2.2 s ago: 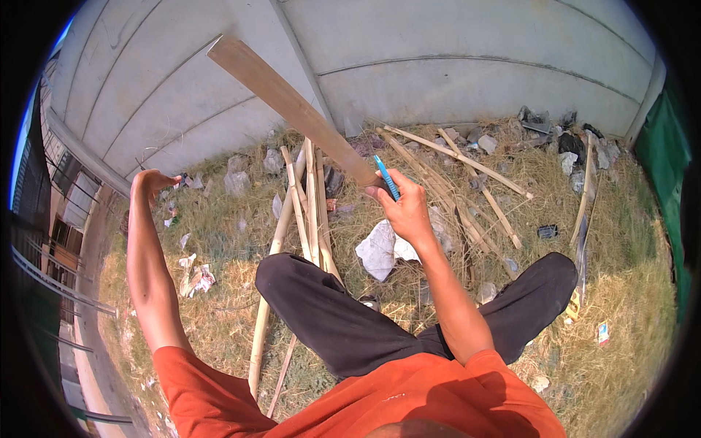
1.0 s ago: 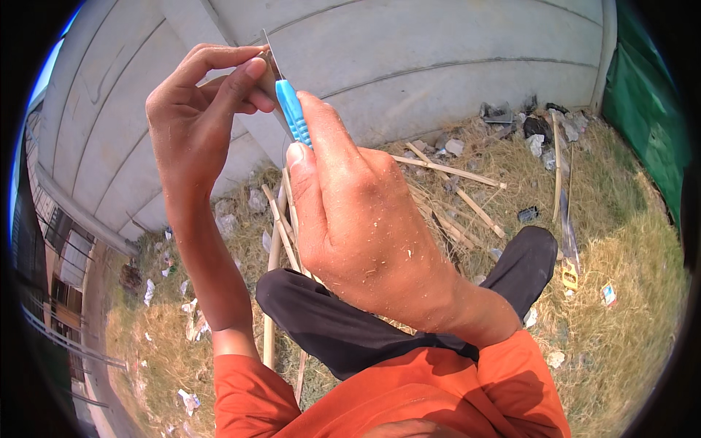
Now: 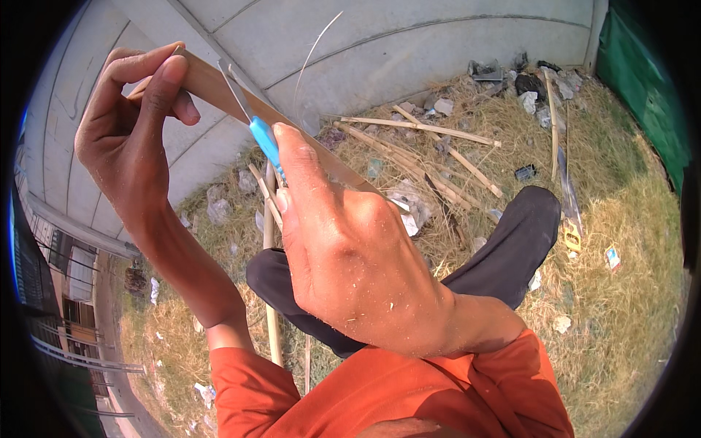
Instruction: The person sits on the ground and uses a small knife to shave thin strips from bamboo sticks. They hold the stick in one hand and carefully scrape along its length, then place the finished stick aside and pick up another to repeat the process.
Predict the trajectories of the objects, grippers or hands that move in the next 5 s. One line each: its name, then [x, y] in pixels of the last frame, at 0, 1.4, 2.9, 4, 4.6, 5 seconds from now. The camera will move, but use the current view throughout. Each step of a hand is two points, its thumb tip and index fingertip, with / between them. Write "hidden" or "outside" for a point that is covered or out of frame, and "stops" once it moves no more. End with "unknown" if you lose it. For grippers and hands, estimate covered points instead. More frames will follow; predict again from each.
flat bamboo strip: [279, 126] [329, 169] [351, 180] [334, 180] [312, 170] [310, 172]
blue utility knife: [265, 140] [343, 205] [352, 216] [346, 212] [370, 212] [333, 195]
left hand: [180, 61]/[177, 48] [284, 184]/[278, 183] [323, 208]/[319, 201] [278, 221]/[261, 208] [202, 184]/[208, 176] [210, 190]/[214, 181]
right hand: [305, 214]/[312, 131] [338, 221]/[340, 203] [369, 225]/[374, 217] [353, 226]/[358, 219] [371, 223]/[374, 218] [347, 209]/[352, 201]

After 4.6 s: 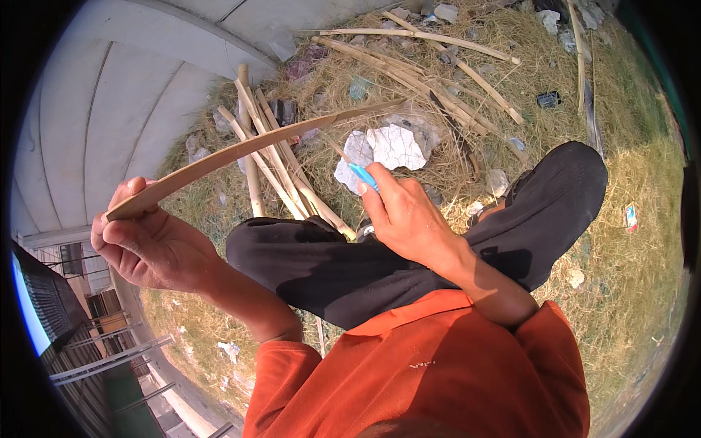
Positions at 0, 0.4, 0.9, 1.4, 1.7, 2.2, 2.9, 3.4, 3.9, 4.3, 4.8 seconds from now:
flat bamboo strip: [257, 142] [253, 149] [259, 154] [254, 156] [314, 144] [217, 130] [234, 174] [216, 237] [229, 261] [257, 229] [238, 168]
blue utility knife: [361, 175] [301, 166] [351, 143] [356, 134] [381, 130] [300, 140] [362, 165] [327, 198] [319, 222] [313, 208] [366, 139]
left hand: [104, 253]/[110, 226] [114, 257]/[119, 230] [122, 261]/[124, 236] [120, 253]/[122, 239] [242, 177]/[221, 176] [68, 206]/[71, 176] [101, 274]/[94, 244] [142, 291]/[126, 275] [178, 305]/[148, 311] [163, 301]/[146, 305] [80, 281]/[94, 241]
right hand: [365, 193]/[369, 182] [327, 185]/[332, 170] [358, 163]/[364, 153] [370, 151]/[381, 147] [389, 147]/[388, 148] [313, 160]/[310, 145] [367, 186]/[370, 171] [336, 231]/[340, 210] [335, 263]/[338, 241] [328, 235]/[335, 219] [363, 161]/[365, 153]

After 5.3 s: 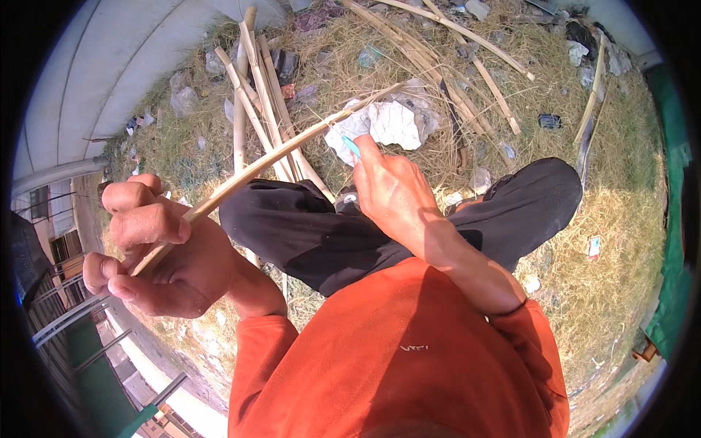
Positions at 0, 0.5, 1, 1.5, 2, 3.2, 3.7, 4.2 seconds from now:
flat bamboo strip: [274, 155] [334, 127] [364, 121] [312, 152] [176, 181] [242, 156] [228, 143] [218, 133]
blue utility knife: [352, 147] [356, 139] [341, 162] [380, 125] [396, 135] [422, 139] [439, 172] [439, 172]
left hand: [119, 296]/[123, 256] [233, 172]/[218, 155] [200, 253]/[241, 200] [149, 296]/[192, 241] unknown
right hand: [351, 175]/[349, 153] [367, 155]/[369, 145] [356, 177]/[360, 161] [387, 137]/[396, 134] [390, 143]/[382, 153] [415, 141]/[416, 145] [464, 160]/[471, 159] [450, 159]/[464, 151]

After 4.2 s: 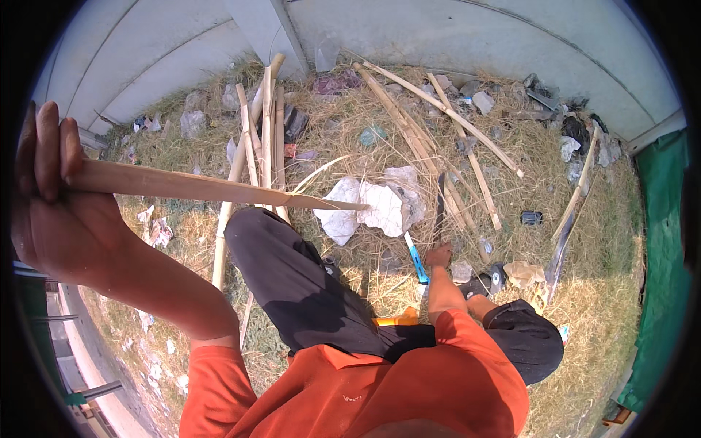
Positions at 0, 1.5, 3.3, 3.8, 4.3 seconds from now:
flat bamboo strip: [225, 192] [195, 270] hidden hidden [222, 200]
blue utility knife: [416, 260] [416, 260] [416, 260] [424, 254] [292, 247]
dark machete: [440, 210] [444, 320] [458, 224] [456, 233] [456, 233]
right hand: [428, 247]/[443, 241] [377, 321]/[376, 295] [453, 240]/[459, 239] [423, 263]/[431, 258] [299, 272]/[306, 250]

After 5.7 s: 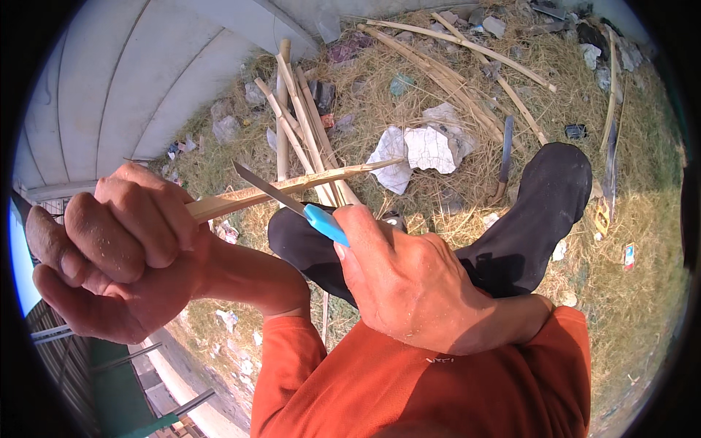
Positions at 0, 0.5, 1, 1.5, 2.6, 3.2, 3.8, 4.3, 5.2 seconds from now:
flat bamboo strip: [290, 185] [300, 186] [288, 204] [295, 211] [298, 265] [290, 219] [278, 156] [283, 154] [293, 176]
blue utility knife: [324, 223] [342, 208] [465, 203] [339, 252] [332, 205] [400, 149] [363, 164] [375, 171] [375, 183]
left hand: [54, 280]/[93, 286] [52, 278]/[84, 275] [46, 239]/[83, 242] [80, 325]/[108, 318] outside/[199, 410] [125, 376]/[133, 350] [56, 169]/[81, 167] [62, 182]/[85, 183] [71, 261]/[94, 269]
right hand: [350, 243]/[356, 221] [359, 235]/[364, 215] [427, 193]/[432, 185] [349, 267]/[357, 248] [318, 230]/[316, 225] [375, 151]/[372, 157] [366, 178]/[367, 167] [377, 185]/[382, 175] [381, 197]/[385, 193]

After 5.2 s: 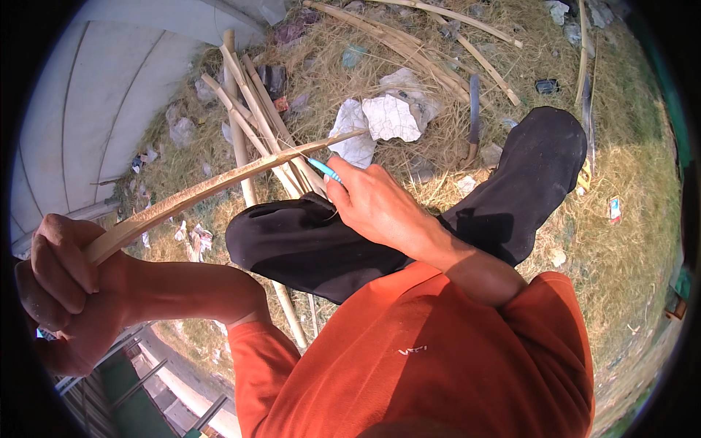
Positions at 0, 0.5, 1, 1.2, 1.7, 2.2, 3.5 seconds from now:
flat bamboo strip: [225, 181] [225, 171] [228, 149] [226, 146] [219, 156] [213, 177] [178, 179]
blue utility knife: [323, 169] [379, 159] [327, 149] [323, 148] [314, 151] [327, 154] [331, 143]
right hand: [335, 181]/[341, 176] [377, 170]/[383, 166] [326, 165]/[333, 163] [329, 158]/[337, 157] [326, 168]/[331, 163] [332, 167]/[339, 167] [343, 150]/[349, 144]

